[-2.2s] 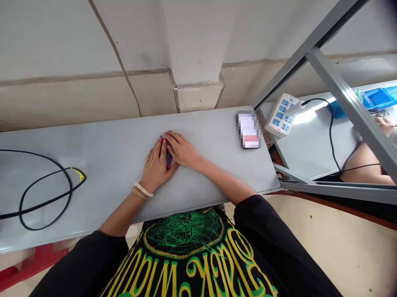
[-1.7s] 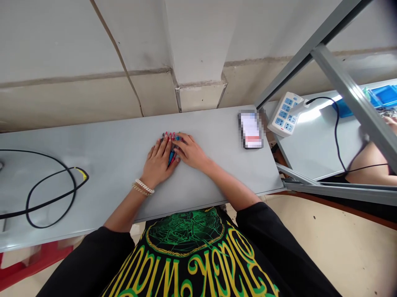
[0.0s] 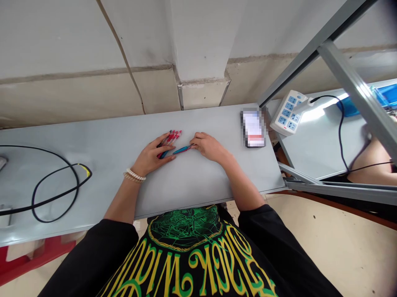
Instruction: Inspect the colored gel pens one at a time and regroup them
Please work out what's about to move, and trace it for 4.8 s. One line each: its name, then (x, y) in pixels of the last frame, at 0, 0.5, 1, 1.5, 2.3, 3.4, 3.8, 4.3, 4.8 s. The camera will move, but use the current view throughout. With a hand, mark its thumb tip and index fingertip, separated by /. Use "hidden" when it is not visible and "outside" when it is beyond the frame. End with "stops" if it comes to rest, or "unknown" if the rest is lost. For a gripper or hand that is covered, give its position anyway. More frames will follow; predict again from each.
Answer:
left hand: (175, 157)/(175, 148) (174, 156)/(174, 148) (173, 155)/(174, 148) (173, 154)/(174, 148) (169, 151)/(174, 146) (169, 151)/(174, 145) (169, 149)/(169, 136) (170, 146)/(171, 135) (183, 152)/(183, 140)
right hand: (191, 145)/(189, 147) (196, 145)/(191, 146) (194, 146)/(190, 146) (192, 148)/(188, 149) (194, 145)/(189, 144) stops

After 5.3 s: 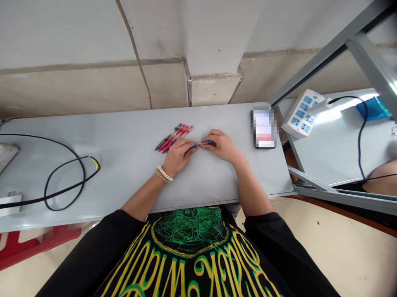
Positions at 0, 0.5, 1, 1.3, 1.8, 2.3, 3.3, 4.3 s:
blue gel pen: (202, 144) (206, 139) (205, 140) (204, 137) (210, 135) (201, 144) (214, 133) (171, 135)
red gel pen: hidden hidden hidden hidden hidden (200, 145) (192, 141) (192, 141)
red gel pen with blue grip: (181, 138) (181, 138) (181, 138) (181, 138) (181, 138) (184, 139) (188, 140) (188, 140)
red gel pen: (176, 139) (176, 139) (176, 139) (176, 139) (176, 139) (180, 140) (185, 142) (185, 142)
red gel pen: (172, 139) (172, 139) (172, 139) (172, 139) (172, 139) (176, 139) (181, 142) (181, 142)
black gel pen: (168, 137) (168, 137) (168, 137) (168, 137) (168, 137) (172, 138) (177, 144) (177, 144)
left hand: (196, 148)/(198, 145) (197, 148)/(199, 143) (197, 149)/(197, 143) (197, 149)/(197, 143) (197, 150)/(197, 146) (175, 141)/(174, 132) (180, 142)/(179, 136) (175, 134)/(175, 134)
right hand: (204, 145)/(201, 143) (201, 142)/(203, 138) (202, 140)/(204, 135) (203, 135)/(205, 132) (218, 122)/(214, 121) (198, 144)/(197, 144) (222, 108)/(214, 132) (190, 135)/(187, 146)

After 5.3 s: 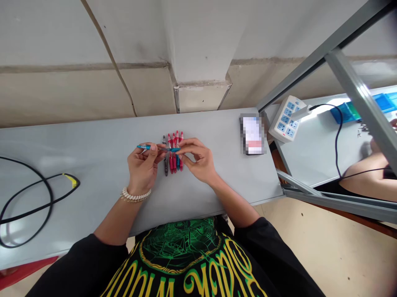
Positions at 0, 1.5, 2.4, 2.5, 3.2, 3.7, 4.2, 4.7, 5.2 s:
blue gel pen: (161, 148) (158, 151) (162, 151) (161, 152) (158, 152) (135, 160) (131, 160) (114, 159) (110, 161)
left hand: (157, 145)/(156, 148) (154, 138)/(156, 146) (156, 143)/(157, 147) (156, 143)/(158, 147) (156, 144)/(157, 147) (109, 128)/(131, 151) (131, 136)/(129, 142) (116, 151)/(113, 148) (131, 145)/(119, 137)
right hand: (176, 154)/(177, 151) (182, 155)/(174, 155) (178, 156)/(177, 148) (180, 154)/(177, 151) (178, 157)/(175, 153) (178, 155)/(178, 152) (182, 154)/(179, 153) (190, 155)/(186, 156) (185, 153)/(181, 150)

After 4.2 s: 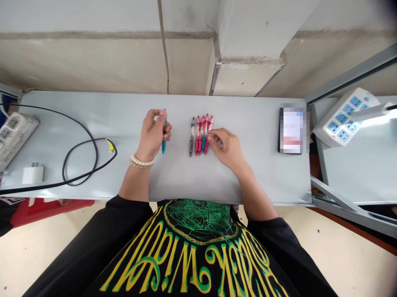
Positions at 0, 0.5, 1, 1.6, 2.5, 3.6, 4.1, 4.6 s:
blue gel pen: (164, 134) (146, 131) (143, 132) (139, 132) stops
red gel pen: (208, 134) (216, 133) (213, 127) (197, 131) (198, 128) (220, 134) (199, 133) (200, 134)
left hand: (166, 111)/(163, 116) (149, 125)/(146, 122) (163, 120)/(153, 111) (191, 126)/(189, 126) (188, 123)/(184, 126) (172, 119)/(175, 123) (181, 115)/(183, 126) (190, 122)/(189, 130)
right hand: (210, 137)/(206, 136) (216, 140)/(212, 141) (214, 137)/(210, 133) (204, 143)/(202, 135) (205, 141)/(205, 132) (218, 135)/(213, 131) (212, 142)/(203, 139) (207, 139)/(211, 129)

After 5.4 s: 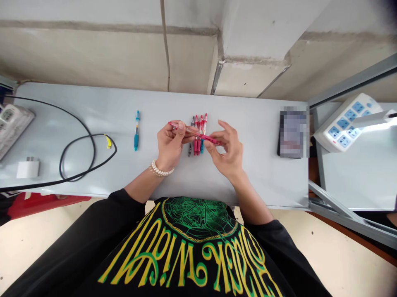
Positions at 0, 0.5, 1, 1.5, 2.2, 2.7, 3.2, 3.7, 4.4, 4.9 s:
red gel pen: (195, 134) (189, 133) (198, 136) (168, 141) (153, 127) stops
red gel pen with blue grip: (203, 134) (203, 134) (203, 134) (203, 134) (205, 133) (214, 132) (190, 132) (190, 131) (192, 134) (201, 135)
left hand: (184, 120)/(185, 127) (183, 119)/(184, 128) (186, 121)/(186, 129) (152, 112)/(160, 125) (162, 124)/(155, 116) (183, 130)/(181, 122) (189, 125)/(186, 126) (185, 125)/(181, 127) (188, 125)/(185, 129) (176, 118)/(182, 124)
right hand: (207, 140)/(206, 133) (205, 144)/(204, 136) (205, 138)/(202, 154) (207, 137)/(204, 141) (202, 144)/(200, 142) (210, 143)/(208, 144) (206, 137)/(201, 142) (203, 142)/(202, 136) (205, 143)/(196, 137) (209, 141)/(202, 138)

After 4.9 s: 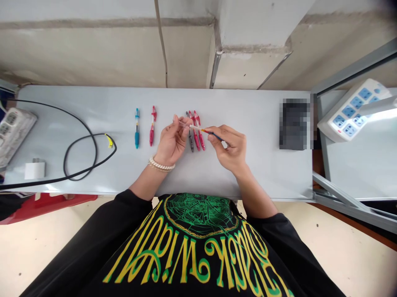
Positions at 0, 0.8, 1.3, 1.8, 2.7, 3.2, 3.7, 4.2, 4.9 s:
red gel pen with blue grip: (202, 130) (195, 133) (192, 129) (192, 130) (172, 139) (167, 124) (161, 123) stops
red gel pen: (200, 130) (200, 130) (200, 130) (200, 130) (200, 130) (198, 130) (203, 131) (212, 124) (193, 128)
left hand: (176, 114)/(182, 120) (192, 123)/(191, 128) (186, 118)/(186, 124) (185, 118)/(186, 123) (163, 109)/(173, 126) (171, 126)/(171, 119) (166, 126)/(169, 118) (195, 133)/(195, 129) (190, 122)/(188, 125)
right hand: (210, 134)/(202, 132) (205, 141)/(200, 125) (206, 136)/(202, 129) (205, 137)/(202, 132) (202, 138)/(199, 136) (202, 142)/(197, 137) (202, 144)/(197, 142) (214, 136)/(211, 134) (207, 133)/(200, 131)

